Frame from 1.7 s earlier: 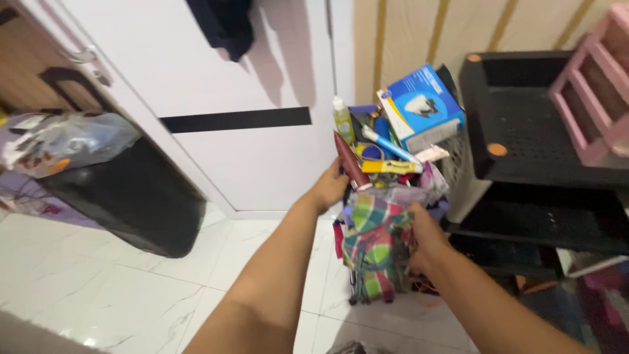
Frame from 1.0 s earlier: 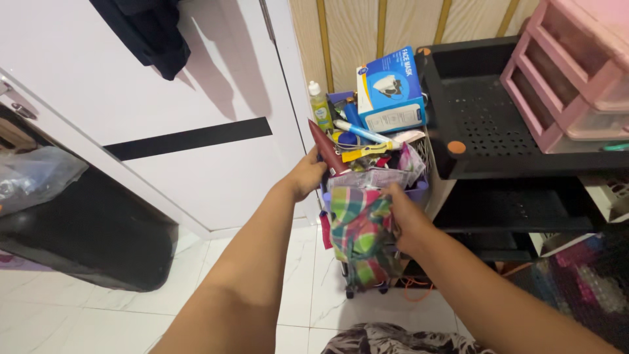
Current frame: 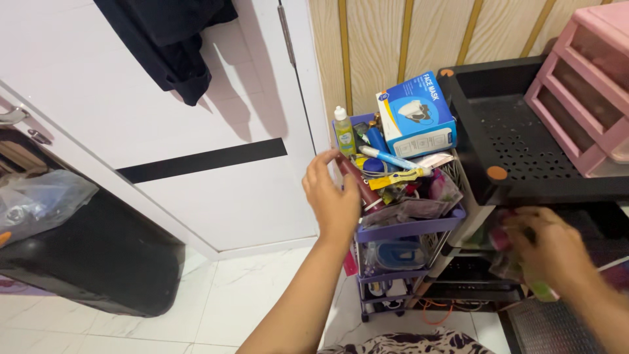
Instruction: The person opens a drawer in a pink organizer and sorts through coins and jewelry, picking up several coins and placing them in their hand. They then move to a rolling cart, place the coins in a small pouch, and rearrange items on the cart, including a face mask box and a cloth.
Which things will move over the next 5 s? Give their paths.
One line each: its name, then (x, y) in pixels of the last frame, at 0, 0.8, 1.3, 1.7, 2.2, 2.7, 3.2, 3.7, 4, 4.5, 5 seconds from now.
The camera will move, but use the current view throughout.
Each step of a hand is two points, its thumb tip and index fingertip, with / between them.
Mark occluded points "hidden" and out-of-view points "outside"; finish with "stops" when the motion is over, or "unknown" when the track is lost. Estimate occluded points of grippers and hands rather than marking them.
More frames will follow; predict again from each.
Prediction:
plaid cloth: (511, 251) (493, 284) stops
blue face mask box: (416, 116) (390, 135) (437, 73) outside outside outside outside outside outside hidden hidden
rose-gold cosmetic tube: hidden hidden hidden (399, 158) (399, 158) (399, 158) (399, 158) (399, 158) (399, 158) (399, 158) (376, 156)
blue and white pen: (389, 159) (389, 159) (389, 159) (389, 159) (389, 159) (389, 159) (389, 159) (389, 159) (389, 159) (389, 159) (372, 202)
left hand: (347, 174)/(338, 150) (391, 169)/(387, 87) (452, 114)/(369, 35) outside outside/(549, 80) outside/(567, 75) outside/(558, 79) (611, 117)/(538, 87) (522, 124)/(494, 98) (362, 175)/(345, 161) (363, 188)/(349, 175)
right hand: (514, 237)/(514, 226) (474, 184)/(466, 192) (435, 148)/(468, 81) (580, 93)/outside outside outside outside outside (594, 72)/outside (402, 193)/(375, 176) (406, 200)/(368, 170)

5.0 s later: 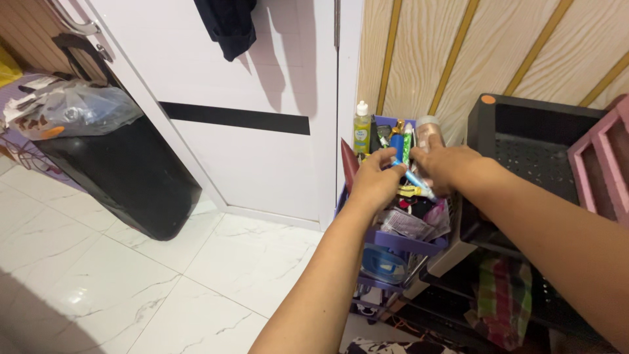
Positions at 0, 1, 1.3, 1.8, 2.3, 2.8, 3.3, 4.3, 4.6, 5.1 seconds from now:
rose-gold cosmetic tube: (429, 136) (541, 70) (564, 111) (574, 141) (593, 142) stops
maroon cosmetic tube: (349, 165) (349, 165) (349, 165) (349, 165) (351, 179) (353, 191) (371, 138) (603, 160) (613, 158) outside
blue and white pen: (413, 179) (412, 168) (408, 162) (408, 169) (432, 181) stops
left hand: (404, 167)/(392, 151) (412, 173)/(398, 156) (413, 172)/(399, 154) (410, 172)/(396, 154) (352, 149)/(351, 133) (353, 160)/(340, 163) (370, 139)/(367, 116) (590, 174)/(572, 148) (594, 180)/(569, 159) (592, 172)/(573, 144)
right hand: (442, 192)/(411, 153) (592, 29)/(579, 39) (611, 79)/(604, 78) (621, 102)/(613, 105) unknown

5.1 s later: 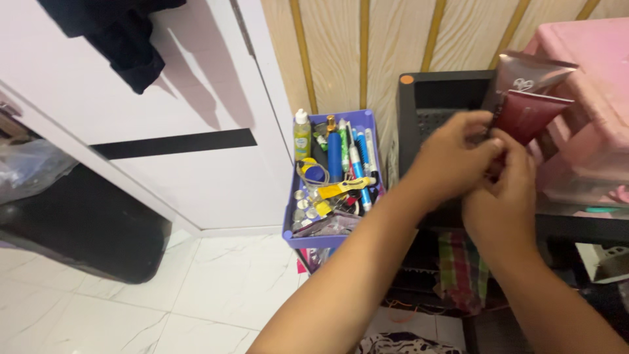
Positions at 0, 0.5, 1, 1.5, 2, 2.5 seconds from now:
maroon cosmetic tube: (523, 123) (478, 149) stops
blue cylindrical bottle: (334, 156) (334, 156) (326, 149) (331, 152) (356, 110) (344, 111)
purple rolling cart: (332, 195) (332, 195) (332, 195) (332, 195) (355, 198) (361, 200)
left hand: (494, 142)/(478, 116) (326, 170)/(319, 157) (315, 190)/(315, 179) (309, 188)/(312, 176) (303, 117)/(301, 111) (317, 117)/(312, 111)
right hand: (467, 165)/(483, 131) (354, 152)/(355, 137) (319, 155)/(346, 145) (325, 150)/(352, 150) (359, 106)/(367, 114) (353, 115)/(359, 114)

